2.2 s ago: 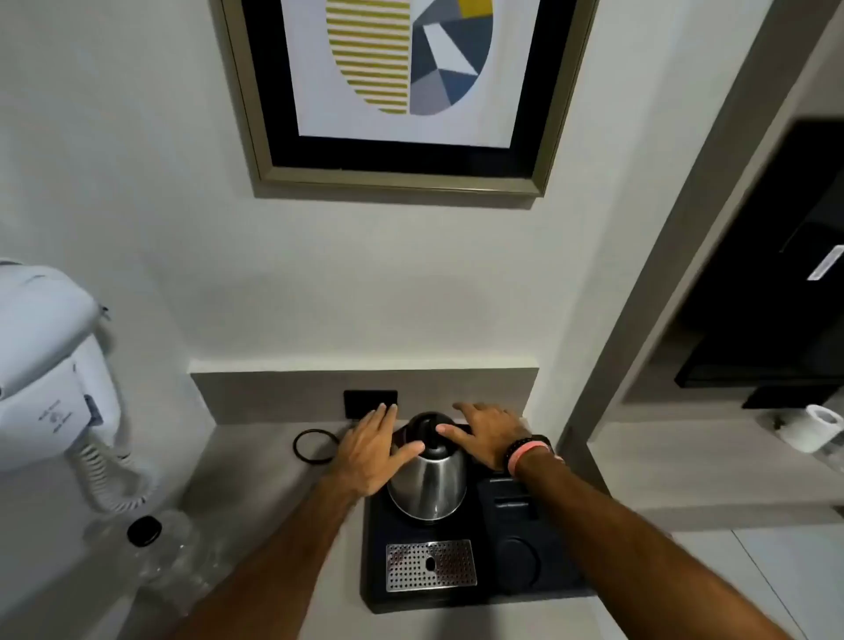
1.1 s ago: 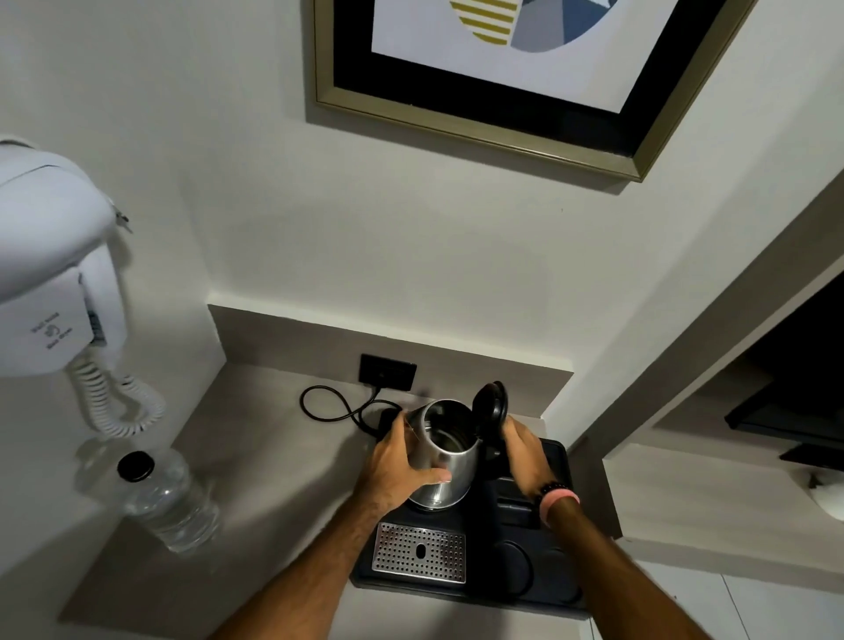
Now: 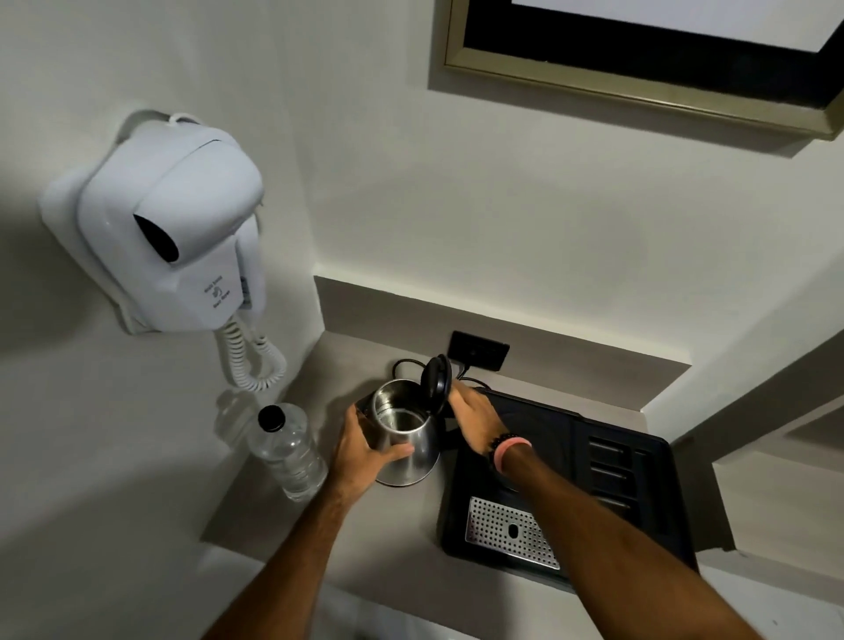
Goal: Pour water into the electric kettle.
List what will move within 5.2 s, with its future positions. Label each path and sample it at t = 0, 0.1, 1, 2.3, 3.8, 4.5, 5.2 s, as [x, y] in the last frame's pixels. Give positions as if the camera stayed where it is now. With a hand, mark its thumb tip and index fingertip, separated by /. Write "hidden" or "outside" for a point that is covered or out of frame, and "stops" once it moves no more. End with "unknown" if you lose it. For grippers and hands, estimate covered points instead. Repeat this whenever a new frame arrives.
clear plastic water bottle: [289, 454] [289, 454] [289, 454] [289, 454] [316, 437] [319, 473] [314, 475]
small black bottle cap: [270, 418] [270, 418] [275, 417] [320, 455] [339, 516] stops
left hand: [417, 455]/[371, 405] [415, 457]/[370, 407] [286, 427]/[267, 402] [331, 457]/[312, 446] [346, 445]/[312, 411] [349, 490]/[343, 435] [343, 490]/[333, 432]
right hand: [447, 384]/[438, 398] [445, 389]/[435, 402] [438, 390]/[435, 386] [439, 390]/[435, 389] [441, 393]/[448, 373] [440, 393]/[465, 361] [440, 394]/[462, 363]

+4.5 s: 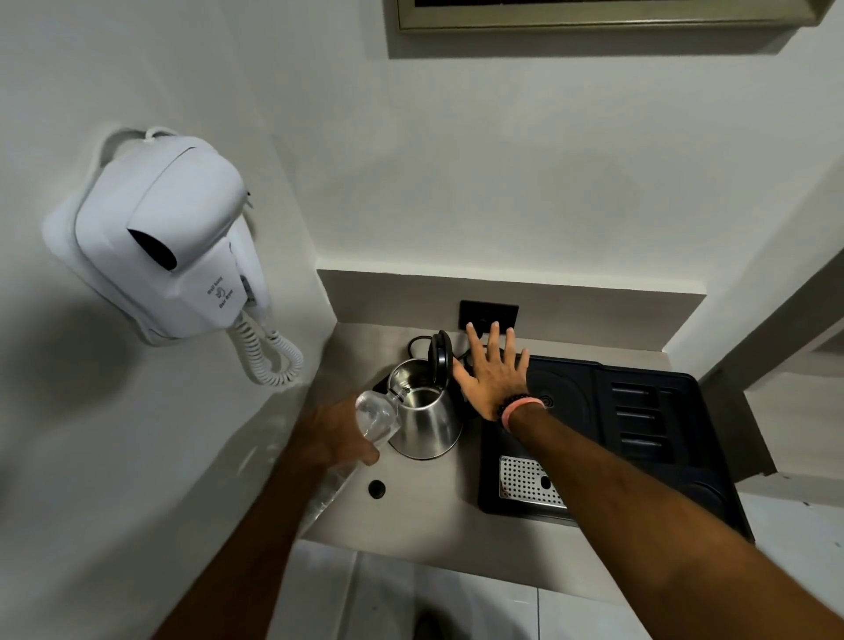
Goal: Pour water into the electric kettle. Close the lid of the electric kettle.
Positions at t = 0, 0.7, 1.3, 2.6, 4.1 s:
clear plastic water bottle: [348, 451] [344, 455] [348, 457] [321, 437] [321, 439]
left hand: [378, 462]/[366, 413] [372, 463]/[356, 413] [376, 466]/[355, 412] [356, 430]/[301, 414] [385, 484]/[374, 476]

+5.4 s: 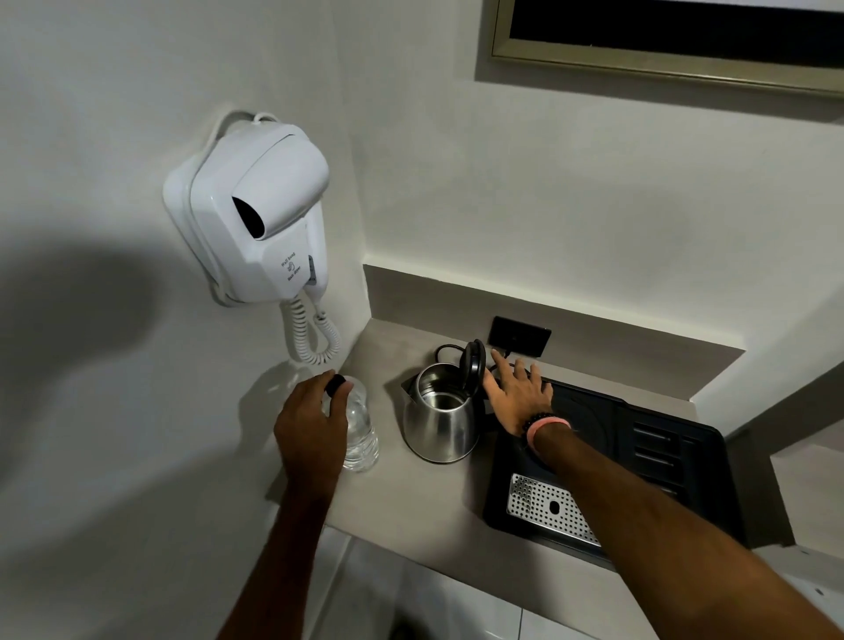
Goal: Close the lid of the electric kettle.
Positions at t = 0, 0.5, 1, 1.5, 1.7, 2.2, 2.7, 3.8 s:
steel electric kettle with black lid: [442, 413] [449, 412] [450, 412] [447, 412] [450, 412] [519, 387] [591, 411] [598, 425]
left hand: [345, 386]/[336, 378] [432, 378]/[416, 348] [461, 396]/[422, 353] [471, 426]/[415, 358] [467, 430]/[428, 364] [542, 407]/[501, 330] [624, 433]/[579, 354] [600, 429]/[559, 353]
right hand: [482, 372]/[497, 353] [444, 373]/[471, 365] [466, 382]/[481, 358] [475, 406]/[477, 377] [480, 404]/[483, 385] [559, 383]/[561, 364] [635, 412]/[638, 393] [645, 435]/[671, 406]

